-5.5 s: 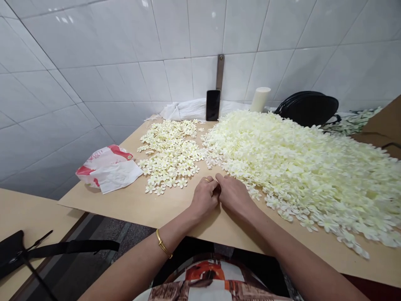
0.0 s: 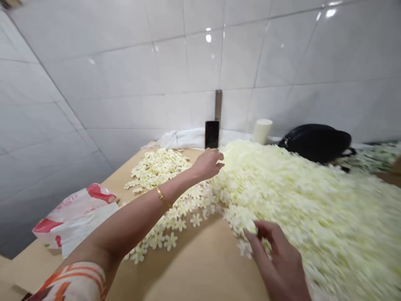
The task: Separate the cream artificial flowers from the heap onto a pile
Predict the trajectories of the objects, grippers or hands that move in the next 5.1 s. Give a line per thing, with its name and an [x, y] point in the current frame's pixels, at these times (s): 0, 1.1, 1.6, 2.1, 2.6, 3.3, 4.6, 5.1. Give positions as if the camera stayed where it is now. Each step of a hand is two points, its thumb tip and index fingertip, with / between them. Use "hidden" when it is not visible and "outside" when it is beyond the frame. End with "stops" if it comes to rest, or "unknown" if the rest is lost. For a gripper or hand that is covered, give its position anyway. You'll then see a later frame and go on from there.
small bunch of cream artificial flowers: hidden [233, 207] [233, 207] [238, 207] [243, 207] [240, 213] [238, 209] [242, 208]
left hand: [222, 168]/[223, 169] [231, 197]/[233, 208] [234, 204]/[225, 204] [237, 215]/[235, 209] [243, 210]/[246, 207] [241, 212]/[238, 210] [236, 209]/[230, 209] [233, 210]/[227, 204]

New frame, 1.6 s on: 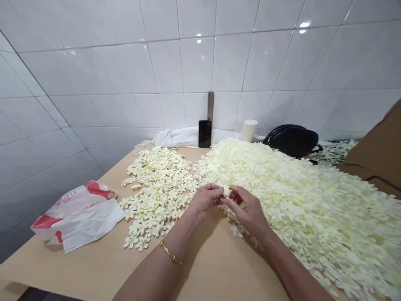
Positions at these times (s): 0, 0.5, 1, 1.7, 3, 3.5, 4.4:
small bunch of cream artificial flowers: [226, 192] [230, 192] [235, 191] [232, 196] stops
left hand: [227, 189]/[220, 191] [230, 198]/[228, 194] [235, 192]/[237, 192] [233, 195]/[230, 194] [229, 193]/[224, 194] [226, 195]/[221, 191] [234, 193]/[228, 199]
right hand: [224, 198]/[226, 191] [229, 201]/[224, 197] [235, 185]/[238, 202] [233, 189]/[233, 198] [236, 188]/[235, 189] [242, 184]/[243, 190] [232, 193]/[236, 199]

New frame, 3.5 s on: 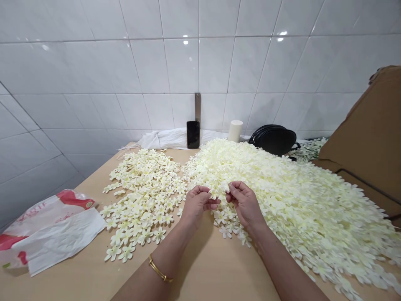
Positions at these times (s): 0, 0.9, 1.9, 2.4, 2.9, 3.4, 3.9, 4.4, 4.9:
small bunch of cream artificial flowers: [221, 192] [218, 194] [221, 192] [220, 196] [221, 194] [222, 193] [223, 194] [212, 196] [218, 194]
left hand: [214, 195]/[209, 191] [221, 193]/[215, 199] [221, 192]/[217, 203] [220, 190]/[218, 204] [219, 193]/[216, 198] [221, 190]/[219, 199] [222, 194]/[217, 200] [202, 181]/[216, 187] [220, 193]/[215, 192]
right hand: [228, 184]/[230, 189] [218, 193]/[223, 199] [225, 188]/[224, 184] [221, 191]/[223, 195] [225, 188]/[222, 191] [224, 188]/[227, 200] [226, 186]/[235, 203] [216, 199]/[210, 192] [219, 197]/[222, 195]

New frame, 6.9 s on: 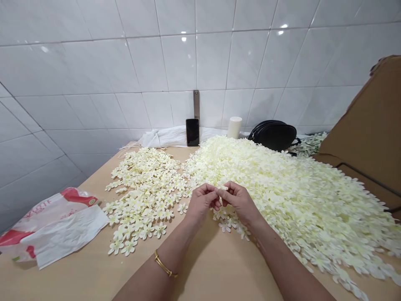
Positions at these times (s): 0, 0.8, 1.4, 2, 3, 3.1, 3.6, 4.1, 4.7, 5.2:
small bunch of cream artificial flowers: [221, 190] [215, 193] [213, 192] [215, 193] [214, 196] [215, 196] [214, 198] [212, 194] [213, 194] [213, 190]
left hand: [223, 191]/[218, 193] [219, 194]/[213, 200] [213, 189]/[212, 199] [217, 197]/[213, 202] [217, 195]/[210, 203] [216, 195]/[210, 203] [216, 194]/[211, 199] [212, 192]/[210, 199] [212, 193]/[211, 200] [210, 186]/[207, 196]
right hand: [217, 191]/[222, 194] [215, 189]/[219, 200] [213, 190]/[216, 200] [215, 186]/[218, 200] [212, 191]/[216, 200] [213, 192]/[215, 197] [211, 192]/[212, 199] [209, 195]/[213, 197] [209, 197]/[210, 199] [218, 189]/[217, 190]

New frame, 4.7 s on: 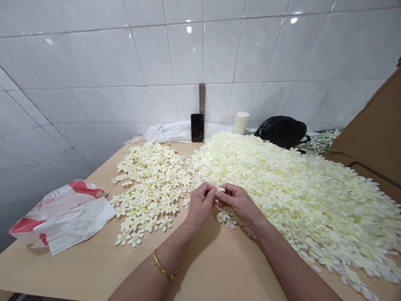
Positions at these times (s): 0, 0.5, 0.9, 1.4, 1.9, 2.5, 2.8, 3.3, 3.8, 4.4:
left hand: [219, 189]/[217, 196] [216, 182]/[214, 192] [216, 187]/[209, 187] [216, 183]/[216, 188] [222, 188]/[216, 191] [219, 188]/[213, 187] [219, 187]/[214, 189] [220, 189]/[214, 185] [223, 193]/[218, 191] [215, 208]/[211, 200]
right hand: [216, 193]/[216, 194] [224, 185]/[223, 186] [219, 194]/[213, 187] [220, 190]/[220, 193] [223, 188]/[226, 197] [221, 183]/[228, 195] [222, 183]/[229, 196] [220, 185]/[227, 197] [220, 187]/[222, 195] [221, 186]/[225, 198]

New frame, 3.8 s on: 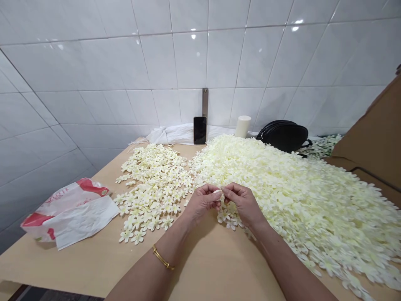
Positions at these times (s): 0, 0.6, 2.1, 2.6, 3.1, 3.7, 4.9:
left hand: [224, 194]/[220, 193] [216, 209]/[212, 201] [225, 193]/[219, 195] [222, 192]/[218, 199] [228, 195]/[224, 203] [221, 192]/[214, 193] [224, 195]/[220, 196]
right hand: [222, 189]/[223, 197] [222, 188]/[226, 200] [222, 186]/[220, 207] [226, 187]/[224, 186] [226, 190]/[227, 200] [227, 182]/[237, 198] [232, 182]/[233, 183]

